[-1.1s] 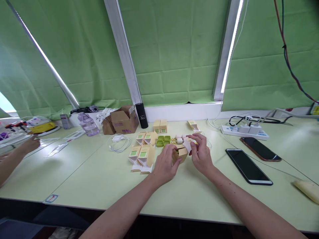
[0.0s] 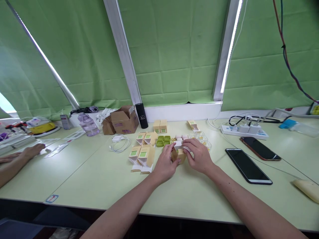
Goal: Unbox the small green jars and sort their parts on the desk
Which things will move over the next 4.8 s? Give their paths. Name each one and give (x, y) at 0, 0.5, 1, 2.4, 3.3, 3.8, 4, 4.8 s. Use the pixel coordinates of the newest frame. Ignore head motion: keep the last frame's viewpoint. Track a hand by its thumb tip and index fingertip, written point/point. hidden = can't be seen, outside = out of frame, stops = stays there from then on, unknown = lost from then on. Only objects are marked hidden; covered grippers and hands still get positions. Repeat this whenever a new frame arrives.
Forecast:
small tan carton with green label: (178, 153) (179, 153) (178, 152) (178, 148) (167, 144) (165, 142) (165, 142) (165, 139)
green jar body with white inner cup: hidden (179, 152) (179, 152) (187, 149) (188, 159) (187, 164) (186, 162) (182, 156)
clear outer jar shell: hidden hidden hidden (187, 151) (188, 162) (187, 167) (187, 165) (182, 160)
left hand: (179, 159)/(177, 144) (179, 160)/(177, 144) (178, 159)/(177, 144) (171, 155)/(175, 141) (163, 150)/(165, 135) (165, 148)/(162, 134) (166, 148)/(161, 134) (164, 143)/(159, 136)
right hand: (186, 150)/(182, 149) (187, 151)/(186, 153) (184, 156)/(180, 149) (187, 142)/(190, 146) (186, 152)/(189, 156) (186, 159)/(187, 161) (183, 155)/(186, 158) (183, 151)/(180, 152)

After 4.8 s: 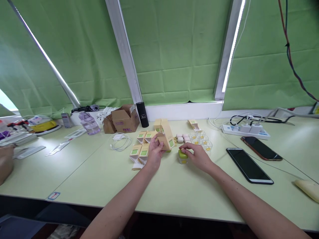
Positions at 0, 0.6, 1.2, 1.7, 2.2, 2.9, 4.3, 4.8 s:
small tan carton with green label: (166, 138) (171, 141) (177, 143) (185, 135) stops
left hand: (165, 142)/(160, 135) (166, 142)/(165, 136) (170, 141)/(170, 135) (177, 140)/(177, 134) (182, 143)/(180, 134) (180, 145)/(178, 135) (176, 148)/(176, 136) (179, 146)/(174, 136)
right hand: (183, 150)/(180, 151) (183, 147)/(180, 144) (180, 149)/(177, 147) (189, 139)/(184, 142) (187, 139)/(185, 139) (184, 143)/(183, 139) (186, 140)/(185, 138) (187, 140)/(186, 139)

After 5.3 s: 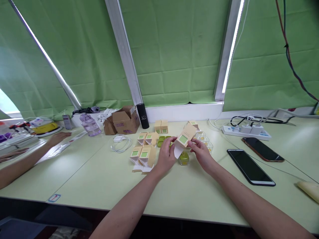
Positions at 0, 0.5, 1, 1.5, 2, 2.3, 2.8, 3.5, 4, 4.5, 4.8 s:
small tan carton with green label: (185, 137) (184, 137) (183, 138) (181, 139) (181, 141) (181, 140) (182, 138) (192, 145) (192, 148) (189, 141) (170, 128)
left hand: (174, 145)/(177, 139) (179, 147)/(176, 139) (179, 144)/(177, 140) (175, 142)/(173, 140) (176, 144)/(176, 142) (177, 144)/(178, 141) (177, 143)/(175, 140) (177, 148)/(183, 147) (176, 149)/(184, 150) (178, 145)/(182, 143) (167, 131)/(165, 134)
right hand: (188, 141)/(186, 141) (187, 142)/(186, 141) (186, 143)/(186, 139) (186, 144)/(184, 142) (187, 144)/(186, 144) (187, 144)/(187, 143) (189, 141)/(190, 139) (197, 138)/(193, 140) (196, 138)/(187, 140) (188, 141)/(188, 143) (185, 145)/(186, 148)

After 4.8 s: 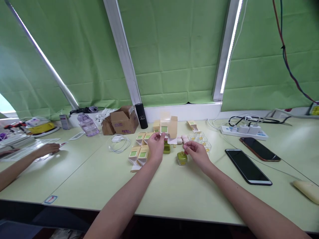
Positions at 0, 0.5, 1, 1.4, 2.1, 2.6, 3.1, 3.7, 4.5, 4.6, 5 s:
small tan carton with green label: (168, 128) (175, 124) (181, 127) (182, 127) (184, 125) stops
green jar body with white inner cup: (182, 157) (182, 157) (182, 157) (182, 157) (182, 157) (182, 157) (182, 157) (182, 157) (179, 154) (178, 152) (178, 148)
clear outer jar shell: (182, 161) (182, 161) (182, 161) (182, 161) (182, 161) (182, 161) (182, 161) (182, 161) (179, 158) (179, 156) (179, 150)
left hand: (166, 131)/(164, 134) (173, 125)/(172, 127) (180, 125)/(176, 125) (182, 131)/(180, 126) (186, 134)/(185, 127) (189, 132)/(188, 127) (187, 133)/(186, 126) (177, 136)/(181, 130) (179, 158)/(177, 151) (178, 154)/(176, 148) (177, 147)/(174, 143)
right hand: (183, 145)/(184, 148) (182, 147)/(184, 151) (184, 147)/(185, 150) (184, 147)/(185, 150) (184, 146)/(185, 149) (185, 147)/(185, 150) (185, 147)/(186, 149) (187, 149)/(186, 150) (186, 151)/(184, 150) (186, 151)/(184, 150) (183, 147)/(182, 144)

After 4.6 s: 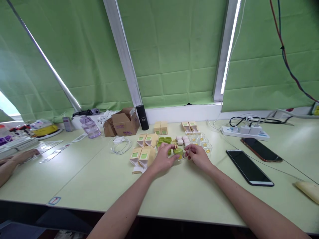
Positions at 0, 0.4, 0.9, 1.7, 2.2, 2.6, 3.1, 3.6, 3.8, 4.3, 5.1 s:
green jar body with white inner cup: (178, 153) (179, 149) (179, 149) (179, 148) (178, 149) (178, 150) (178, 152) (176, 147) (168, 143) stops
clear outer jar shell: (179, 157) (180, 151) (181, 149) (181, 150) (180, 151) (179, 153) (179, 154) (180, 154) (180, 150) (196, 145) (196, 149)
left hand: (179, 155)/(177, 149) (177, 148)/(175, 144) (173, 146)/(176, 145) (173, 146)/(175, 145) (175, 147)/(174, 146) (175, 147)/(174, 149) (175, 150)/(175, 152) (171, 147)/(172, 148) (165, 141)/(163, 143) (166, 140)/(164, 144) (168, 141)/(165, 146)
right hand: (187, 152)/(185, 151) (184, 148)/(182, 146) (185, 148)/(184, 144) (185, 149)/(185, 143) (182, 152)/(185, 142) (180, 155)/(182, 144) (180, 157)/(180, 145) (181, 156)/(181, 144) (184, 155)/(181, 144) (199, 143)/(197, 144) (204, 149)/(202, 151)

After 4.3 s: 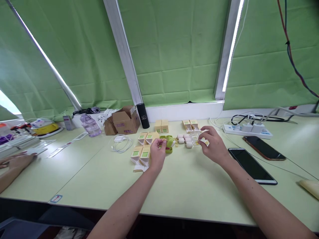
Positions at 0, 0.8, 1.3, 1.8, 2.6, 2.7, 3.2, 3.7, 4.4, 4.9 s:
green jar body with white inner cup: (169, 142) (170, 143) (171, 143) (172, 144) (178, 150) (179, 150) (180, 149) (181, 149) (183, 149) (180, 149)
left hand: (167, 139)/(165, 142) (169, 139)/(166, 144) (170, 139)/(167, 144) (170, 141)/(168, 145) (177, 151)/(176, 147) (178, 151)/(178, 148) (182, 153)/(181, 151) (179, 146)/(177, 146) (184, 151)/(182, 144) (187, 156)/(183, 144)
right hand: (200, 141)/(199, 142) (205, 147)/(203, 149) (204, 147)/(202, 145) (192, 147)/(189, 140) (185, 152)/(178, 144) (185, 152)/(179, 144) (184, 151)/(182, 146) (183, 151)/(183, 143) (185, 150)/(188, 138) (185, 147)/(186, 139)

